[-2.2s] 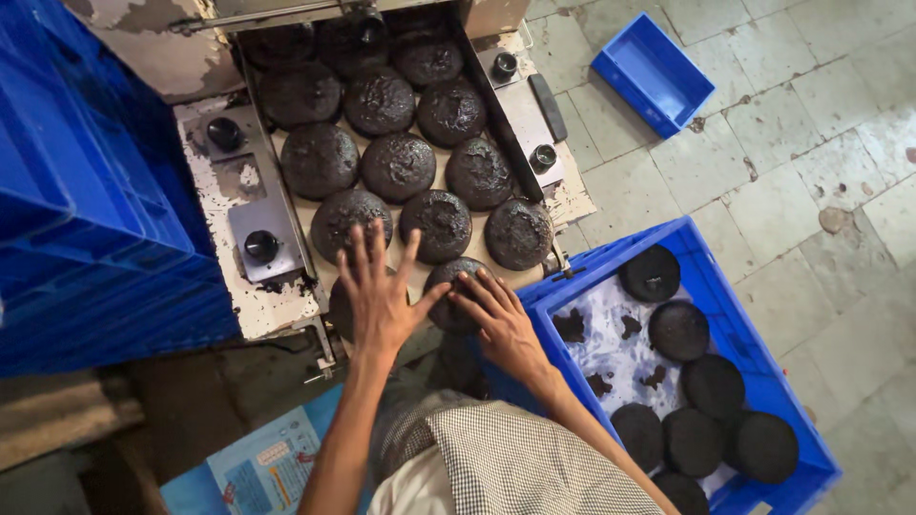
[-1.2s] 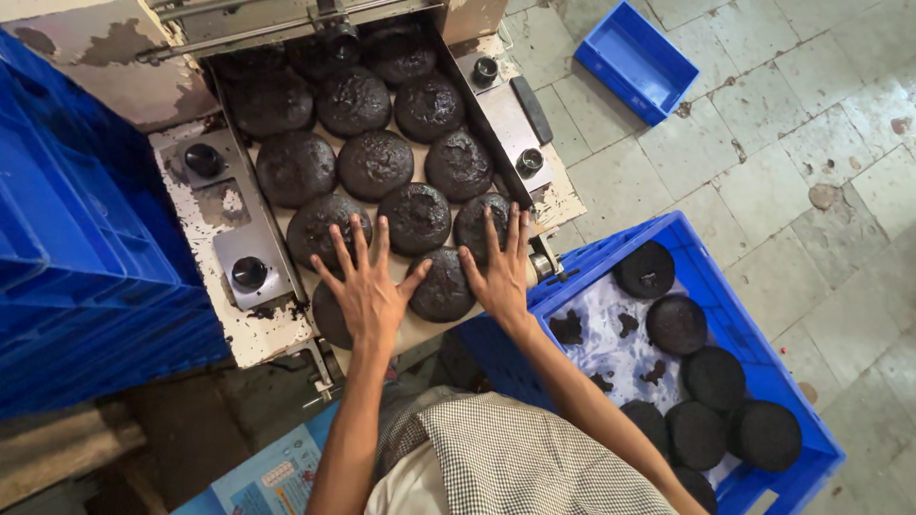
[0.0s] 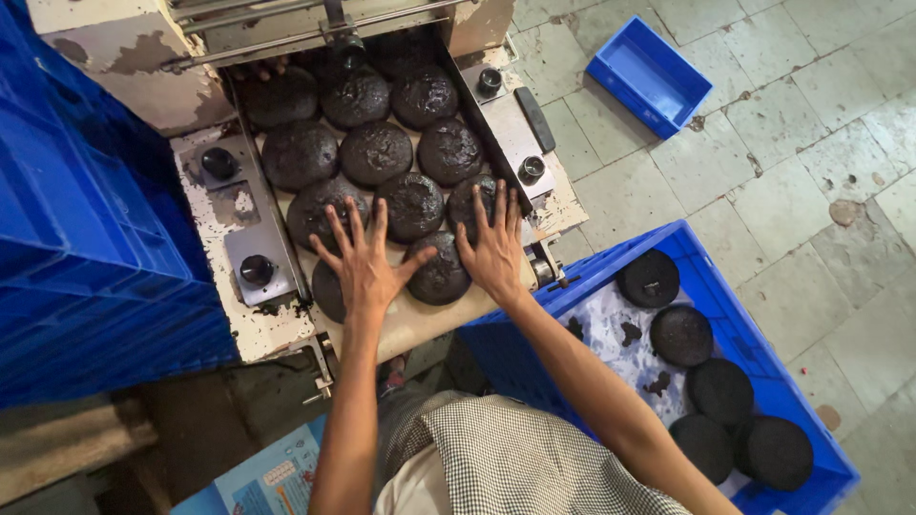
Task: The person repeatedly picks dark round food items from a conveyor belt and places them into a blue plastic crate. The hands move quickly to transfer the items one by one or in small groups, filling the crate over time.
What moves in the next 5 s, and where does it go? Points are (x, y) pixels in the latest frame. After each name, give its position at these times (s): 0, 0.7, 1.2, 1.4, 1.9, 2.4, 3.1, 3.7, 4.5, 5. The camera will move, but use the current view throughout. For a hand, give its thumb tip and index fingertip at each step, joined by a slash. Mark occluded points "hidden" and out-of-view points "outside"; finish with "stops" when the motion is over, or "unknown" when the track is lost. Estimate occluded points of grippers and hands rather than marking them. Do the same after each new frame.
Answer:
dark round cake: (477, 207) (465, 192) stops
dark round cake: (339, 289) (339, 289) (339, 289) (339, 289) (339, 289) (352, 256) (361, 244) (331, 213) stops
dark round cake: (701, 448) (701, 448) (695, 446) (693, 438) (543, 341) (386, 317) (392, 308) (396, 310) (365, 274) (365, 274)
dark round cake: (643, 440) (643, 440) (643, 440) (643, 440) (643, 440) (643, 440) (643, 440) (642, 394) (492, 247) (475, 237)
left hand: (434, 258)/(378, 198) (431, 256)/(387, 185) (404, 255)/(366, 202) (420, 246)/(388, 185) (417, 242)/(377, 184) (385, 271)/(364, 244) (412, 284)/(374, 241) (405, 268)/(371, 232) (432, 261)/(405, 219) (431, 246)/(401, 206)
right hand: (459, 227)/(477, 185) (500, 239)/(518, 203) (670, 415)/(735, 460) (677, 423)/(716, 459) (540, 370)/(537, 338) (406, 384)/(372, 330) (601, 369)/(618, 357) (631, 409)/(654, 388) (462, 292)/(482, 254) (447, 283)/(470, 244)

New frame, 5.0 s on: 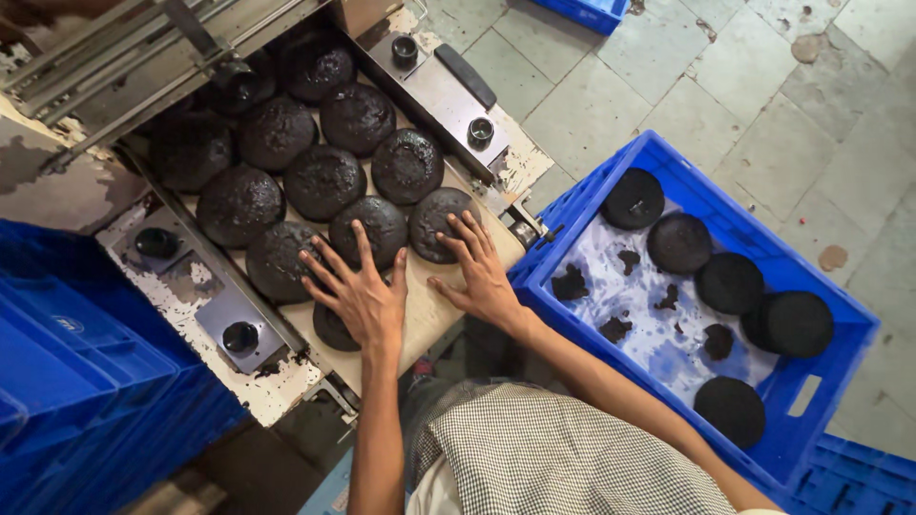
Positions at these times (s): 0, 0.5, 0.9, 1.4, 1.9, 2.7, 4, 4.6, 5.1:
dark round cake: (444, 225) (439, 216) (435, 211) (432, 205) (426, 202) (419, 199) stops
dark round cake: (631, 199) (631, 199) (631, 199) (631, 199) (631, 199) (631, 199) (646, 175) (382, 329) (401, 312)
dark round cake: (728, 412) (728, 412) (728, 412) (728, 412) (728, 412) (728, 412) (761, 413) (493, 277) (472, 255)
right hand: (432, 281)/(442, 234) (432, 268)/(435, 225) (436, 255)/(433, 221) (432, 249)/(430, 215) (427, 245)/(424, 212) (614, 316)/(637, 294) (777, 411)/(786, 431) (510, 306)/(505, 275) (488, 298)/(489, 257)

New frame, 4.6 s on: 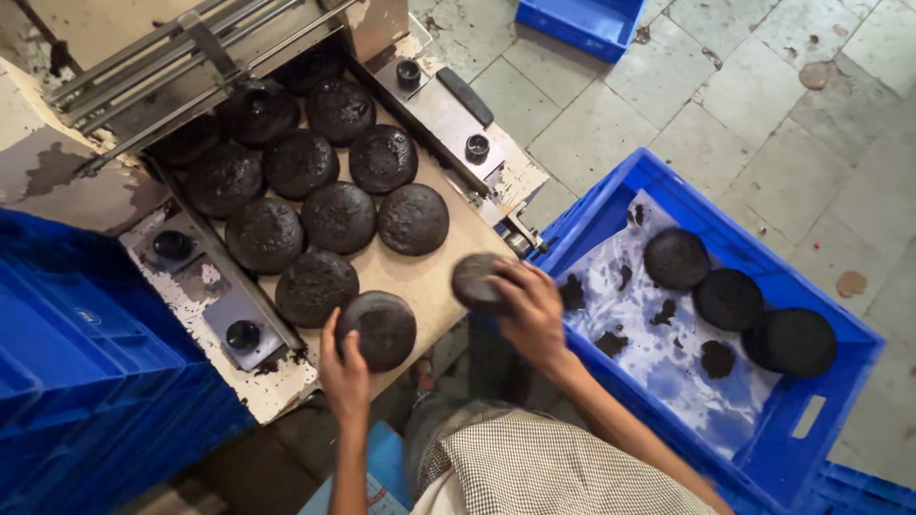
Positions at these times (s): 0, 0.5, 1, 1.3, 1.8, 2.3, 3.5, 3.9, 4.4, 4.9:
dark round cake: (376, 330) (395, 315) (397, 273) (385, 249) (361, 236) stops
dark round cake: (485, 282) (467, 262) (477, 247) (471, 241) (460, 225) stops
dark round cake: (676, 259) (676, 259) (676, 259) (676, 259) (676, 259) (667, 265) (342, 319) hidden hidden hidden
dark round cake: (799, 342) (799, 342) (799, 342) (799, 342) (804, 344) (799, 353) (412, 300) (406, 285) stops
dark round cake: hidden hidden hidden hidden hidden (772, 344) (772, 344) (772, 344) (787, 346) (866, 456)
left hand: (358, 328)/(341, 306) (433, 325)/(393, 286) (426, 301)/(412, 236) (417, 266)/(400, 220) (609, 299)/(617, 268) (656, 289)/(671, 233) (382, 333)/(330, 304) (433, 270)/(405, 238) (703, 334)/(715, 276) (720, 316)/(707, 255)
right hand: (501, 310)/(494, 278) (481, 303)/(481, 263) (501, 301)/(515, 258) (488, 292)/(504, 238) (727, 320)/(803, 325) (785, 352)/(828, 351) (441, 324)/(446, 276) (656, 305)/(680, 287) (739, 342)/(818, 336) (834, 454)/(912, 467)

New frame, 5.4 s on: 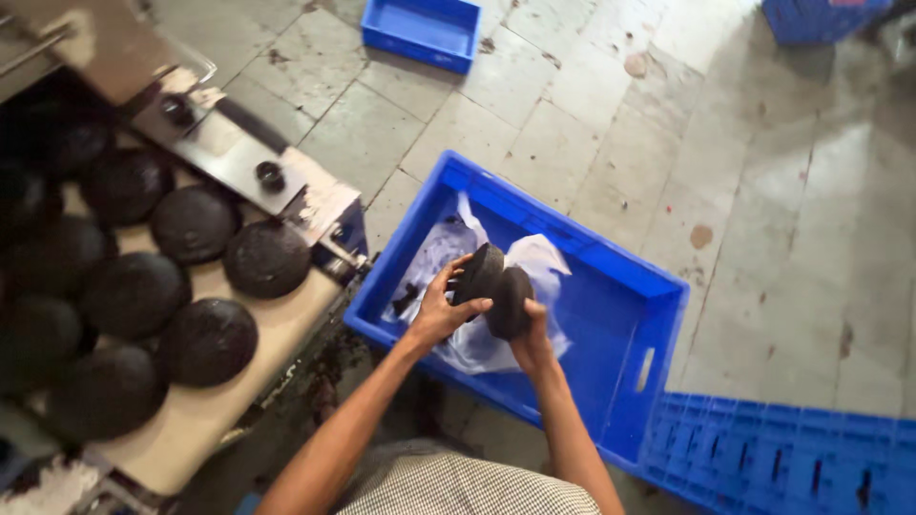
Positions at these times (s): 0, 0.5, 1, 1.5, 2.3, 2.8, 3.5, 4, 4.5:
dark round cake: (478, 278) (211, 370) (197, 439) (149, 449) (154, 413) (142, 420) (120, 397) (125, 407) (126, 407)
dark round cake: (510, 302) (546, 324) (297, 302) (319, 289) (269, 293) (252, 310) (250, 290) (261, 302) (261, 302)
left hand: (488, 305)/(470, 256) (224, 397)/(206, 351) (137, 466)/(164, 439) (188, 441)/(57, 491) (224, 366)/(147, 338) (192, 351)/(104, 347) (156, 351)/(81, 334) (162, 375)/(88, 361) (442, 349)/(437, 316)
right hand: (548, 308)/(519, 288) (589, 325)/(527, 293) (315, 265)/(285, 281) (308, 325)/(348, 263) (244, 331)/(231, 250) (225, 352)/(207, 281) (220, 321)/(199, 255) (361, 269)/(376, 254) (549, 390)/(544, 364)

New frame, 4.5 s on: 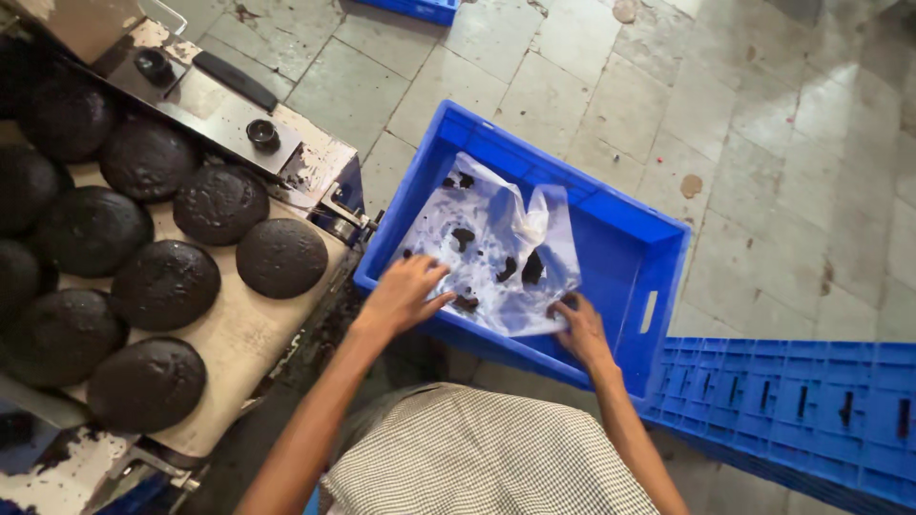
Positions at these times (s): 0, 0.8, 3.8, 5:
stained white paper liner: (490, 255) (593, 268) hidden hidden
left hand: (454, 297)/(447, 266) (518, 172)/(523, 138) (152, 256)/(124, 261) (389, 299)/(361, 270)
right hand: (553, 333)/(548, 310) (670, 243)/(675, 243) (377, 261)/(376, 253) (464, 283)/(489, 268)

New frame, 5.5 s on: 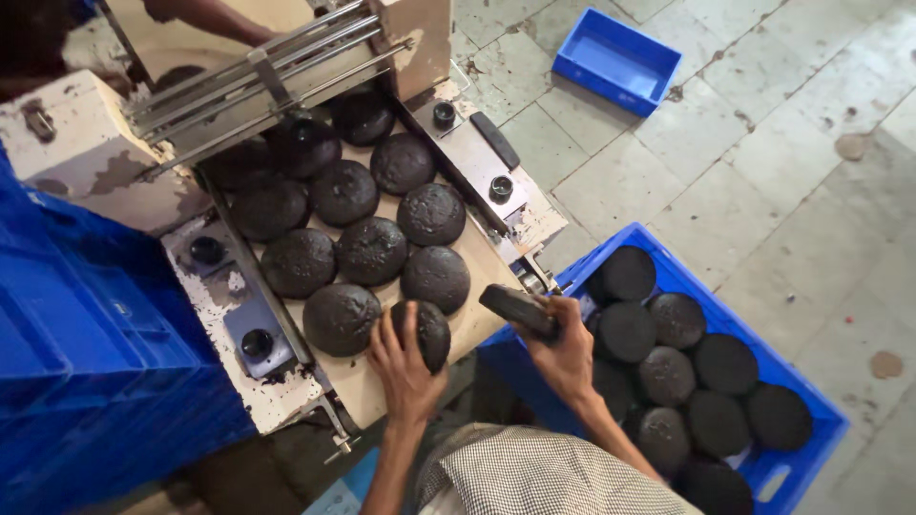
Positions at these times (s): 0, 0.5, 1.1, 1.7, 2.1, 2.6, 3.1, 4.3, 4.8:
dark round cake: (419, 336) (452, 315) (408, 292) (406, 286) stops
dark round cake: (520, 312) (521, 337) (450, 335) (484, 324) (501, 322) (517, 312) (523, 306) hidden hidden
left hand: (447, 361)/(415, 311) (447, 346)/(466, 300) (429, 337)/(391, 262) (444, 327)/(415, 278) (504, 332)/(474, 278) (520, 319)/(457, 284) (526, 305)/(481, 272) unknown
right hand: (518, 324)/(550, 304) (533, 347)/(573, 346) (485, 359)/(490, 340) (513, 339)/(501, 318) (524, 355)/(518, 326) (667, 429)/(718, 414) (639, 383)/(699, 372) (507, 329)/(514, 310) (622, 425)/(694, 433)

